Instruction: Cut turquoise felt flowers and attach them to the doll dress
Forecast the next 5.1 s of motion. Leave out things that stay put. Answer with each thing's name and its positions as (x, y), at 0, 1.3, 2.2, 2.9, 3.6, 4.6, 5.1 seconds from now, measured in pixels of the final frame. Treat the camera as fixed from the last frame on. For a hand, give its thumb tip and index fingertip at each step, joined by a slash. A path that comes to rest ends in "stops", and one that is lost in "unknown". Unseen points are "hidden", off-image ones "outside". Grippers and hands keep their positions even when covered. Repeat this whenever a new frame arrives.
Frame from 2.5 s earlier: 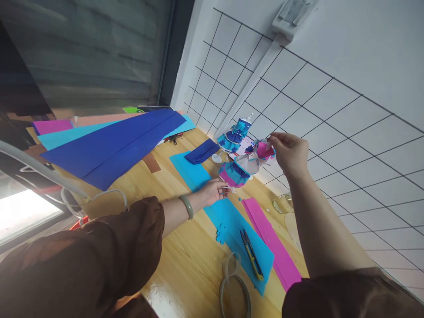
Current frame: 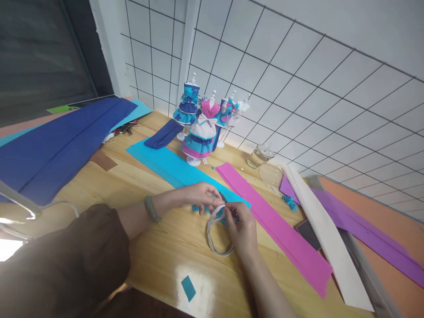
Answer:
black and yellow snips: (228, 207) (228, 208) (226, 207) (229, 208) (239, 216) (230, 216) (230, 216)
left hand: (224, 203)/(222, 204) (220, 210)/(222, 205) (222, 213)/(222, 204) (224, 203)/(220, 202) (221, 213)/(222, 205) (220, 218)/(224, 209) (221, 219)/(224, 208)
right hand: (227, 209)/(224, 209) (221, 212)/(219, 206) (221, 212)/(219, 204) (231, 208)/(230, 199) (238, 215)/(239, 226) (225, 214)/(222, 222) (225, 216)/(222, 223)

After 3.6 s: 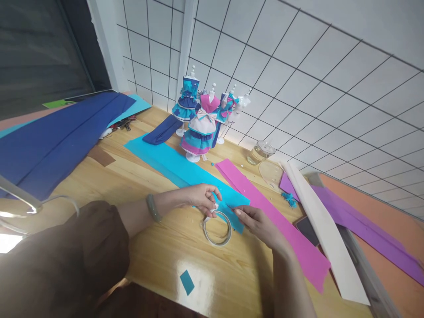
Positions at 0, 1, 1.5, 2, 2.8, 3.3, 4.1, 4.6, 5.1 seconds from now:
black and yellow snips: (238, 212) (229, 212) (229, 212) (233, 209) (228, 201) (210, 205) stops
small piece of white tape: hidden hidden hidden (220, 190) (207, 164) (197, 163) (196, 158) stops
left hand: (221, 209)/(221, 201) (219, 214)/(223, 205) (220, 215)/(223, 204) (219, 211)/(224, 192) (200, 171)/(203, 165) (195, 168)/(197, 161) (195, 159)/(195, 154) (194, 158)/(195, 153) (194, 156)/(196, 152)
right hand: (238, 211)/(238, 222) (225, 210)/(221, 218) (224, 211)/(221, 218) (228, 206)/(227, 215) (226, 194)/(226, 191) (198, 162)/(200, 165) (195, 157)/(195, 158) (195, 154)/(195, 156) (197, 153)/(197, 155)

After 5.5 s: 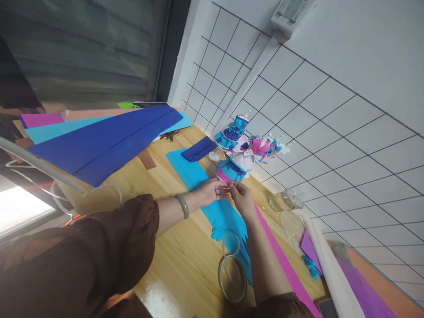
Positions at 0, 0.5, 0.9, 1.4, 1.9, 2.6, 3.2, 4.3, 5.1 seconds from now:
small turquoise felt flower: hidden hidden hidden hidden hidden hidden (233, 225) (235, 194) (227, 186)
right hand: (230, 183)/(227, 185) (230, 181)/(227, 185) (229, 180)/(227, 186) (232, 182)/(234, 194) (220, 226)/(220, 225) (230, 218)/(224, 216) (227, 221)/(222, 224) (238, 192)/(238, 198) (230, 188)/(234, 181)

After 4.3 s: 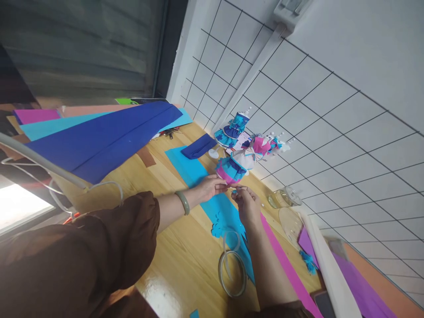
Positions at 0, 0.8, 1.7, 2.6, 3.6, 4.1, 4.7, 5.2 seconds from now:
small turquoise felt flower: (235, 192) (227, 184) (228, 178) (226, 178) hidden hidden hidden hidden
right hand: (238, 189)/(238, 196) (230, 185)/(234, 178) (229, 181)/(233, 177) (230, 180)/(234, 177) (284, 139)/(286, 132) (268, 134)/(266, 132) (272, 136)/(273, 140) (277, 139)/(277, 141)

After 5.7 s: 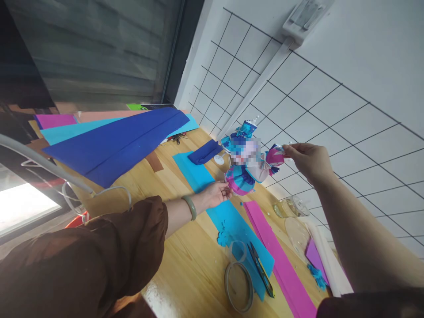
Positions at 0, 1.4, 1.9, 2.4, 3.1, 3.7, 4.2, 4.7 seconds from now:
black and yellow snips: (261, 269) (261, 269) (257, 257) (256, 260) (254, 252) (258, 260) (259, 257) (256, 253)
roll of double-sided tape: (238, 287) (238, 287) (238, 287) (238, 287) (240, 271) (240, 273) stops
left hand: (229, 185)/(227, 183) (234, 199)/(238, 198) (247, 212)/(243, 211) (254, 228)/(244, 229) (253, 255)/(250, 244) (252, 254)/(248, 245) (251, 254)/(246, 245) (255, 250)/(248, 244)
right hand: (283, 147)/(283, 150) (263, 237)/(258, 235) (249, 253)/(250, 261) (252, 253)/(248, 255) (252, 256)/(246, 250) (251, 255)/(248, 249) (257, 252)/(256, 245) (262, 254)/(255, 252)

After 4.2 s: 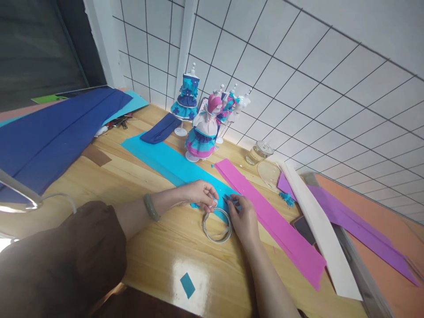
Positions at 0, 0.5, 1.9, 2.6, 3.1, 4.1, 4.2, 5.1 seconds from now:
black and yellow snips: (233, 205) (232, 203) (226, 212) stops
right hand: (229, 202)/(229, 197) (235, 202)/(231, 203) (224, 214)/(216, 216) (224, 214)/(216, 209) (226, 214)/(219, 210) (223, 214)/(215, 210) (223, 214)/(214, 211) (223, 211)/(219, 218)

